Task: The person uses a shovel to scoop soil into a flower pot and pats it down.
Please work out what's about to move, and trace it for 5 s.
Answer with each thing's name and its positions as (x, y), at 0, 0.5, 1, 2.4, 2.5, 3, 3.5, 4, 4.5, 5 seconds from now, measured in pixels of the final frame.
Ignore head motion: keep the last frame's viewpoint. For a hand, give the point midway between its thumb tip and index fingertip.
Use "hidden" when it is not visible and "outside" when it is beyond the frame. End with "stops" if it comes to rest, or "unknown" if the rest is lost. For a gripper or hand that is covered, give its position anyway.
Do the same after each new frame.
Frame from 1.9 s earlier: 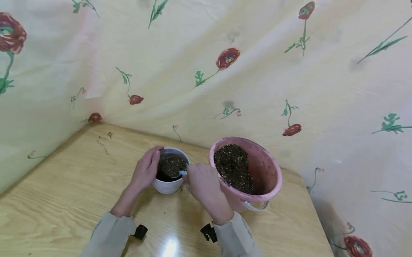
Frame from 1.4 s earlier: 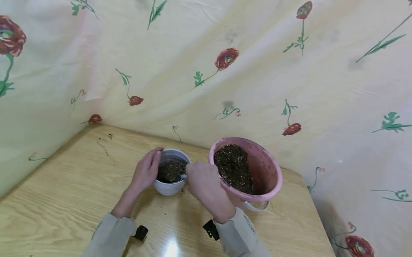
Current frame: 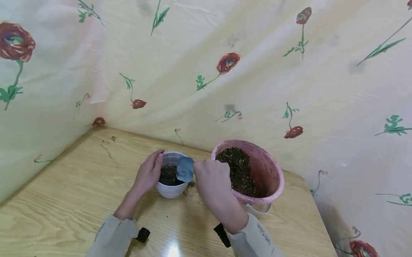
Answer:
small light blue garden shovel: (191, 169) (193, 163) (195, 154) (237, 155) (242, 156) (267, 158) (266, 160) (254, 163) (248, 171) (246, 175)
left hand: (169, 153) (169, 152) (169, 152) (181, 153) (185, 153) (211, 154) (228, 152) stops
right hand: (211, 176) (214, 167) (217, 157) (256, 162) (261, 163) (286, 169) (284, 169) (277, 175) (264, 176) (263, 178)

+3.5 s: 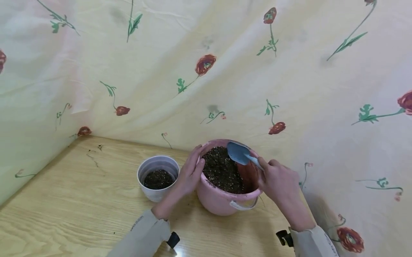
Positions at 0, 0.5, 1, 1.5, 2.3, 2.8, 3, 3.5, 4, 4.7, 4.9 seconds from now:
small light blue garden shovel: (248, 157) (237, 162) (232, 170) (230, 174) (230, 173) (230, 173) (230, 172) (229, 171) (227, 172) (234, 170) (235, 168)
right hand: (266, 165) (260, 171) (247, 173) (247, 175) (246, 174) (247, 174) (247, 174) (244, 171) (244, 175) (251, 174) (251, 173)

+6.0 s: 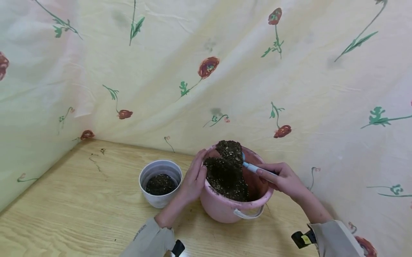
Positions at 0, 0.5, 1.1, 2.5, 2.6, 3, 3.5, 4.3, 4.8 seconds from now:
small light blue garden shovel: (245, 164) (245, 165) (246, 174) (226, 189) (222, 189) (210, 190) (190, 188) (171, 188) (169, 187)
left hand: (214, 157) (216, 157) (213, 158) (194, 160) (189, 159) (173, 159) (159, 159) (153, 158) (154, 160)
right hand: (262, 171) (263, 173) (264, 182) (244, 198) (240, 197) (226, 200) (206, 195) (184, 194) (183, 195)

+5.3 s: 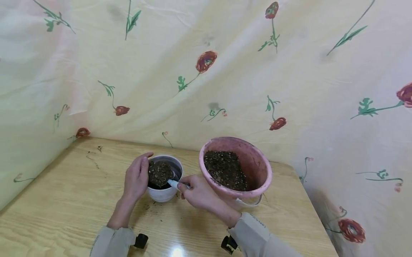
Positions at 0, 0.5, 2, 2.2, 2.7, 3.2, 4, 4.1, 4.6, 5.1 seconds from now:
small light blue garden shovel: (170, 181) (171, 183) (184, 160) (186, 159) (183, 154) (190, 152) (238, 153) (242, 155) (246, 161) (250, 167)
left hand: (155, 155) (156, 157) (157, 157) (157, 157) (157, 157) (157, 157) (156, 156) (157, 155) (176, 157) (209, 173)
right hand: (183, 187) (185, 189) (203, 172) (205, 170) (203, 160) (209, 158) (259, 163) (261, 164) (267, 169) (268, 171)

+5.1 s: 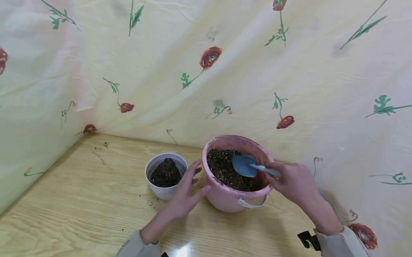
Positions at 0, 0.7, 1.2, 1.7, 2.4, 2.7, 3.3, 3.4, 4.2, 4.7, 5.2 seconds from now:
small light blue garden shovel: (254, 167) (253, 171) (248, 178) (244, 182) (240, 182) (237, 181) (240, 178) (242, 179) (244, 174) (244, 178) (237, 180)
left hand: (212, 172) (217, 179) (218, 185) (216, 185) (217, 172) stops
right hand: (273, 172) (267, 176) (269, 178) (263, 180) (260, 179) (257, 177) (263, 174) (265, 175) (269, 182) (271, 190) (265, 194)

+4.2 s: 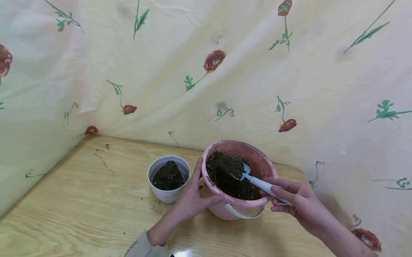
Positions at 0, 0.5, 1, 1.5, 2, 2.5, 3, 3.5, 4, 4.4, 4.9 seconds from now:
small light blue garden shovel: (248, 177) (248, 181) (240, 184) (224, 182) (197, 184) (178, 185) (174, 185) (174, 185) (176, 186) (179, 184) (179, 183)
left hand: (219, 175) (218, 176) (218, 175) (194, 169) (171, 168) (168, 169) (167, 169) unknown
right hand: (273, 185) (275, 193) (269, 198) (252, 196) (222, 195) (199, 196) (192, 194) (193, 193) stops

